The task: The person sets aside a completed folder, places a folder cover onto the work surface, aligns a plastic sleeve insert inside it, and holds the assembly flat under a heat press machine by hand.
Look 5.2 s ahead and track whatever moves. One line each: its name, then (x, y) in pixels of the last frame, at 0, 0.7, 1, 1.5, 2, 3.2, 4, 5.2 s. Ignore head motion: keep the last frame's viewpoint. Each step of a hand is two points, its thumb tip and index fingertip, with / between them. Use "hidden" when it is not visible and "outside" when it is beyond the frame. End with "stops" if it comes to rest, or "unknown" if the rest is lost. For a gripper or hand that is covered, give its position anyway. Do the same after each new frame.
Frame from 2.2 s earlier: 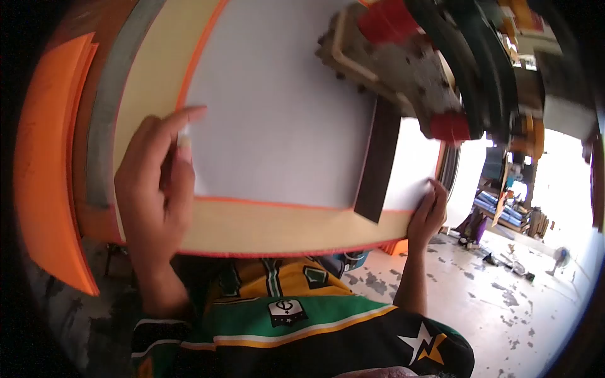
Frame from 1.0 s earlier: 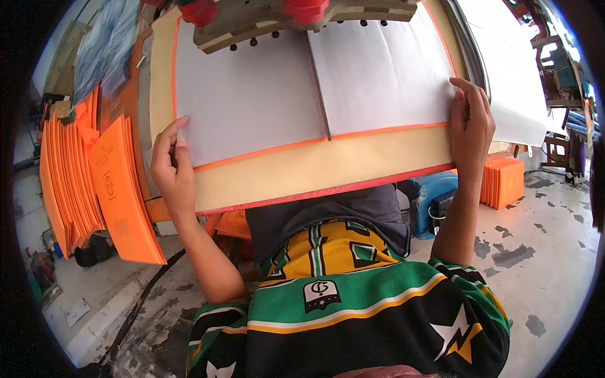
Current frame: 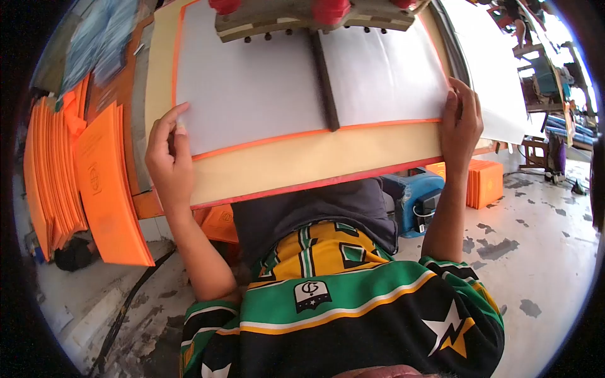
left hand: (179, 129)/(184, 106) (302, 146)/(306, 111) (302, 144)/(305, 112) (301, 141)/(306, 113) (300, 139)/(307, 112) (298, 140)/(305, 111) (299, 140)/(305, 110) (227, 146)/(218, 112)
right hand: (454, 94)/(454, 82) (364, 120)/(356, 104) (365, 116)/(357, 104) (367, 116)/(357, 105) (368, 118)/(358, 103) (366, 120)/(359, 102) (366, 115)/(357, 100) (405, 116)/(422, 80)

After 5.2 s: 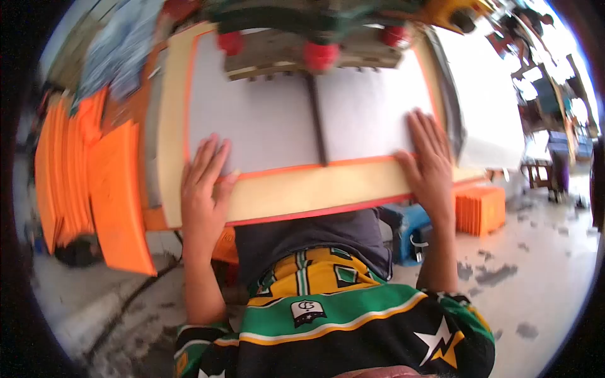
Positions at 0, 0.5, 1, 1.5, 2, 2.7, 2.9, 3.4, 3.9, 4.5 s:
open orange folder with plastic sleeve insert: (312, 102) (298, 99) (290, 89) (298, 82) (302, 85) (297, 88) (303, 93) (313, 102) (310, 101) (303, 100)
left hand: (231, 174)/(225, 143) (212, 182)/(203, 154) (205, 194)/(197, 164) (205, 192)/(203, 175) (204, 192)/(206, 178) (202, 183)/(189, 157) (198, 183)/(185, 159) (188, 179)/(185, 171) stops
right hand: (395, 151)/(413, 115) (419, 146)/(423, 129) (421, 151)/(424, 136) (419, 151)/(426, 139) (420, 154)/(429, 141) (426, 149)/(433, 134) (435, 151)/(447, 139) (436, 149)/(447, 137) (435, 148)/(445, 137) (435, 150)/(441, 139)

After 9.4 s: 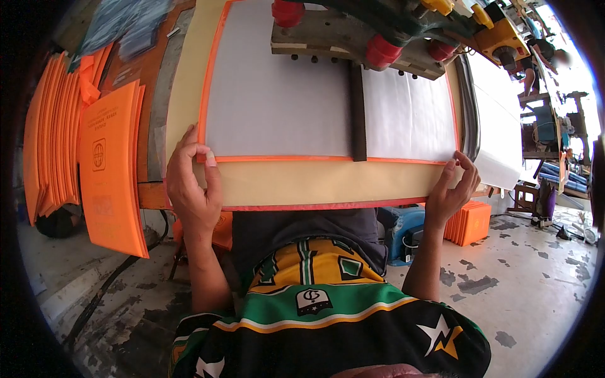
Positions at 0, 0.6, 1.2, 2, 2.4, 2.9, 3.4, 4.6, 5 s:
left hand: (207, 155)/(203, 150) (207, 155)/(203, 149) (207, 155)/(203, 148) (207, 155)/(203, 149) (207, 155)/(203, 149) (208, 155)/(203, 150) (208, 155)/(204, 149) (287, 151)/(283, 116) (333, 154)/(338, 119)
right hand: (453, 161)/(457, 154) (453, 161)/(457, 154) (453, 161)/(457, 154) (454, 162)/(457, 155) (453, 162)/(457, 154) (453, 162)/(458, 154) (454, 162)/(457, 154) (409, 159)/(415, 139) (374, 154)/(373, 136)

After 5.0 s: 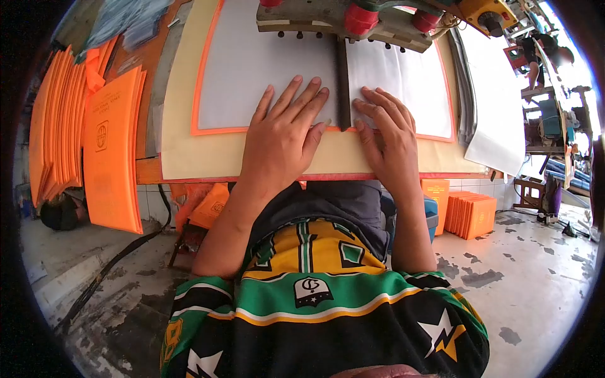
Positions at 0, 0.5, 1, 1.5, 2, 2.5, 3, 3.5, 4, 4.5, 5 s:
open orange folder with plastic sleeve insert: (336, 68) (331, 68) (331, 68) (330, 71) (333, 61) (337, 55) (343, 57) (343, 50) (342, 51) (348, 52) (341, 56)
left hand: (320, 124)/(324, 90) (318, 125)/(322, 91) (317, 127)/(323, 91) (319, 127)/(324, 91) (300, 127)/(302, 98) (216, 109)/(199, 88) (196, 106)/(190, 83) (218, 108)/(209, 89) (220, 112)/(212, 89) (220, 111)/(210, 86) (220, 107)/(209, 84)
right hand: (362, 124)/(361, 106) (362, 122)/(359, 105) (362, 122)/(359, 105) (363, 121)/(360, 104) (394, 121)/(396, 108) (452, 124)/(463, 113) (456, 115)/(462, 103) (456, 115)/(458, 103) stops

